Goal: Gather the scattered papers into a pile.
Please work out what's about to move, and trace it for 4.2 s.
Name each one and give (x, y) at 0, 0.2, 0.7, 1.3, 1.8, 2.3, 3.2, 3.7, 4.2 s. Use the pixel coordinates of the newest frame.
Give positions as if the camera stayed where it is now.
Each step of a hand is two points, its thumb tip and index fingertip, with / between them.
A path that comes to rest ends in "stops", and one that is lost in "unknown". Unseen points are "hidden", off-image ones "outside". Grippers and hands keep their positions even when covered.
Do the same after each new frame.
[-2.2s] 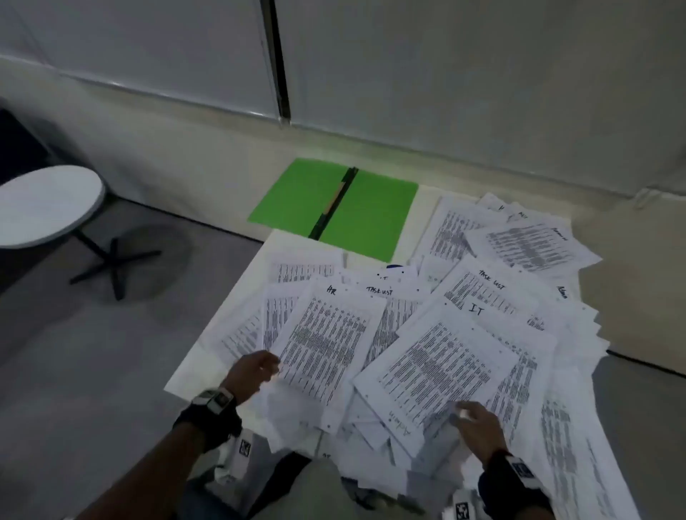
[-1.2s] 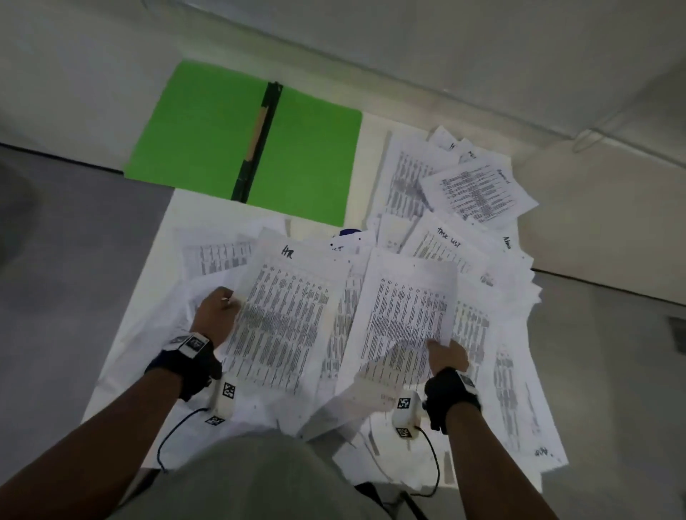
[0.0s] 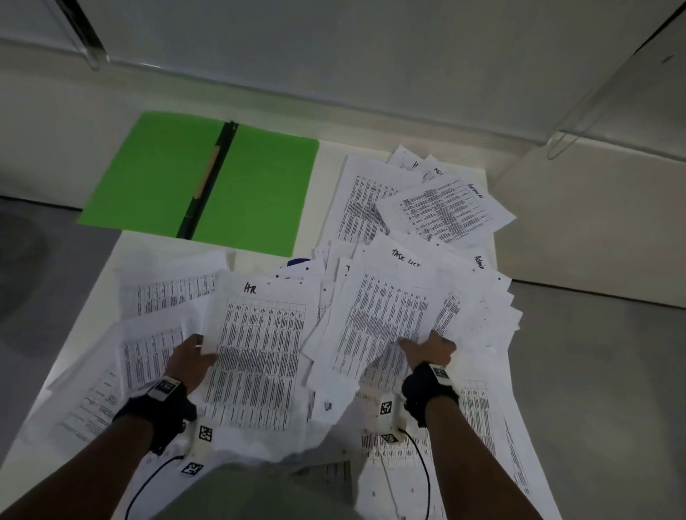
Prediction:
stack of printed papers with HR sheet: (255, 359) (256, 360) (254, 361) (244, 363) (178, 399) (126, 388) (170, 397) (176, 376) (84, 322)
bunch of printed table sheets: (381, 322) (375, 319) (417, 327) (383, 299) (291, 356) (200, 344) (263, 353) hidden hidden
left hand: (214, 358)/(209, 349) (212, 359)/(209, 349) (211, 357)/(208, 344) (199, 360)/(197, 348) (129, 414)/(130, 399) (112, 421)/(116, 403) (125, 402)/(123, 393) (148, 389)/(116, 376) (22, 374)/outside
right hand: (402, 338)/(431, 337) (397, 338)/(428, 327) (429, 352)/(450, 364) (405, 320)/(406, 316) (304, 363)/(327, 343) (217, 352)/(253, 309) (252, 371)/(279, 347) (202, 398)/(252, 363) (155, 365)/(166, 314)

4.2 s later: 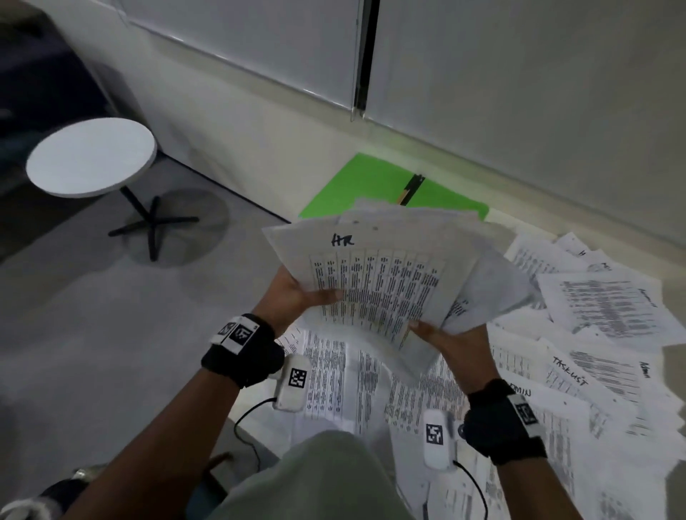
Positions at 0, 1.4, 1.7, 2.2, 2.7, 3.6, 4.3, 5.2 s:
stack of printed papers with HR sheet: (381, 281) (284, 357) (282, 370) (265, 372) (263, 372) (252, 368) (220, 356) (255, 353)
printed sheets headed TASK LIST: hidden (425, 378) (399, 370) (358, 391) (366, 363) (343, 360) (284, 353) hidden
single printed table sheet: (356, 284) (356, 284) (356, 284) (356, 284) (356, 284) (356, 284) (356, 284) (328, 316)
left hand: (340, 298)/(336, 260) (256, 351)/(246, 351) (254, 365)/(245, 361) (232, 366)/(224, 361) (228, 366)/(222, 366) (214, 362)/(215, 353) (224, 320)/(223, 340) (222, 342)/(211, 343)
right hand: (413, 327)/(424, 296) (437, 402)/(476, 394) (407, 393)/(453, 385) (389, 397)/(397, 385) (382, 367)/(393, 375) (364, 360)/(374, 354) (304, 346)/(320, 326) (352, 297)/(359, 289)

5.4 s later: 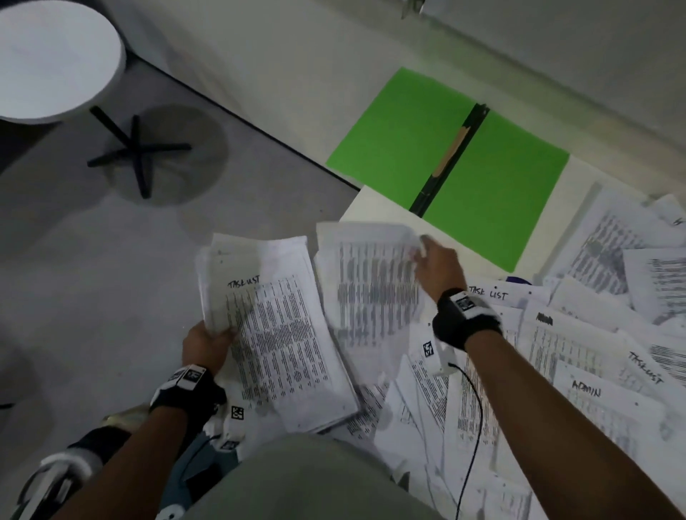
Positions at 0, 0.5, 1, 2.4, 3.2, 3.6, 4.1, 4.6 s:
stack of printed papers with HR sheet: (279, 335) (279, 344) (291, 351) (301, 331) (315, 341) (325, 342) (312, 334) (336, 342)
single printed table sheet: (372, 292) (349, 294) hidden hidden hidden hidden hidden hidden
bunch of sheets marked TASK LIST: hidden hidden (377, 306) (440, 266) (369, 356) (363, 351) (393, 343) (371, 338)
left hand: (235, 328)/(221, 326) (246, 307)/(245, 314) (258, 346)/(250, 336) (277, 305)/(272, 296) (296, 342)/(292, 318) (297, 343)/(293, 320) (297, 343)/(293, 322) (312, 316)/(302, 316)
right hand: (415, 250)/(416, 242) (393, 232)/(393, 226) (339, 310)/(349, 283) (512, 226)/(525, 200) (434, 352)/(480, 339) (399, 360)/(435, 352) (431, 365)/(436, 373) (417, 333)/(422, 330)

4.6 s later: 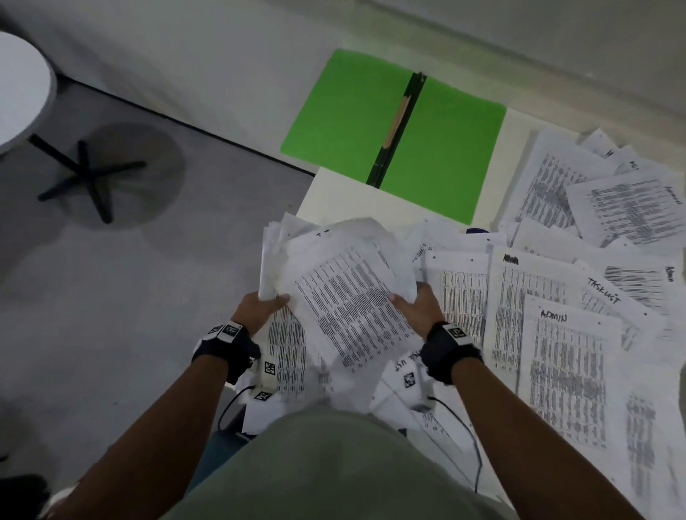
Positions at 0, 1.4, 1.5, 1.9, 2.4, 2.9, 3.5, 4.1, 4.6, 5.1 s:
stack of printed papers with HR sheet: (316, 316) (370, 284) (371, 291) (373, 301) (361, 289) (410, 226) (392, 266) (413, 244) (402, 240) (380, 241)
left hand: (289, 296)/(281, 300) (335, 298)/(321, 276) (331, 300)/(316, 282) (310, 263)/(312, 273) (352, 278)/(337, 281) (324, 217)/(328, 193) (330, 251)/(325, 238) (375, 210)/(353, 132) (371, 242)/(359, 223) (337, 250)/(327, 248)
right hand: (389, 293)/(394, 290) (393, 313)/(402, 283) (396, 319)/(408, 285) (399, 320)/(413, 302) (398, 269)/(396, 273) (486, 258)/(496, 229) (448, 306)/(461, 288) (444, 245)/(456, 250) (429, 263)/(441, 246) (393, 282)/(400, 286)

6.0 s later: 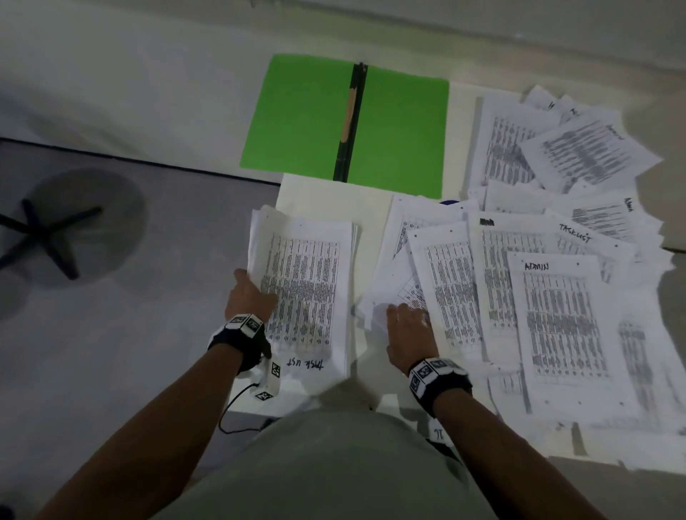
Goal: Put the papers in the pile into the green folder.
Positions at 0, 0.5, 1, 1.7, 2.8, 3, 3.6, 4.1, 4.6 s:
bunch of printed papers headed ADMIN: (563, 327) (563, 327) (602, 335) (571, 313) (587, 321) (523, 320) (489, 319) (549, 316) (548, 309)
sheets marked TASKLIST and ADMIN: (587, 249) (587, 249) (587, 249) (587, 249) (565, 257) (561, 258) (592, 259) (535, 271) hidden
left hand: (272, 298)/(250, 280) (398, 279)/(380, 280) (449, 290)/(417, 279) (487, 277)/(467, 276) (499, 301)/(471, 292) (448, 304)/(434, 308) (419, 313)/(398, 319) (482, 274)/(449, 288) (465, 314)/(453, 298)
right hand: (398, 349)/(397, 313) (410, 323)/(410, 294) (599, 345)/(624, 339) (551, 308)/(583, 304) (636, 292)/(613, 298) (593, 302)/(586, 305) (637, 318)/(644, 322) (575, 332)/(585, 328) (586, 330)/(592, 335)

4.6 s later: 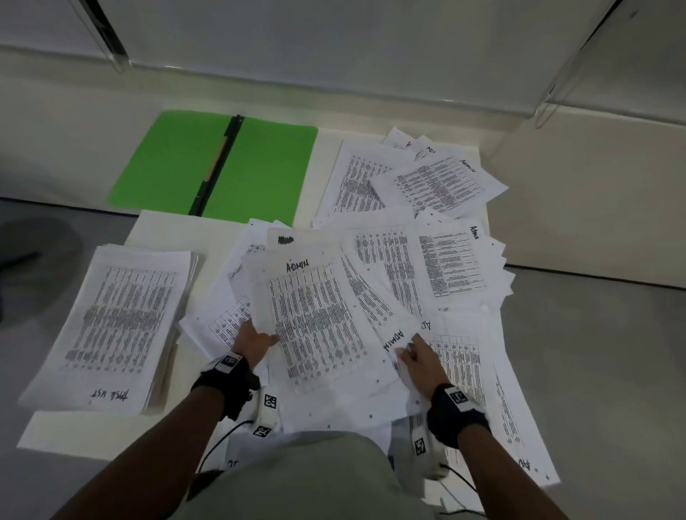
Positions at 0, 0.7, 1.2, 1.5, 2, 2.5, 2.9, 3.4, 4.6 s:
bunch of printed papers headed ADMIN: (319, 327) (289, 342) (270, 349) (272, 343) (266, 349) (300, 345) (298, 347) (300, 333) (301, 332)
printed sheets marked ADMIN: (386, 263) (380, 284) (361, 325) (385, 290) (350, 319) hidden hidden hidden hidden
printed sheet headed ADMIN: (463, 370) (463, 370) (463, 370) (463, 370) (463, 370) (463, 370) (440, 393) (441, 339) (398, 277)
printed list sheet marked Admin: (450, 263) (450, 263) (450, 263) (450, 263) (450, 263) (450, 263) (450, 263) (450, 263) (397, 201)
left hand: (279, 339)/(275, 323) (259, 347)/(251, 345) (235, 354)/(230, 349) (239, 349)/(231, 342) (261, 342)/(250, 337) (268, 349)/(255, 343) (266, 350)/(250, 345) (267, 327)/(256, 318) (264, 329)/(260, 324)
right hand: (398, 351)/(403, 357) (402, 308)/(428, 290) (381, 366)/(401, 343) (406, 324)/(421, 292) (383, 346)/(390, 320) (392, 325)/(395, 313) (447, 376)/(483, 361) (467, 321)/(477, 335) (420, 262)/(430, 266)

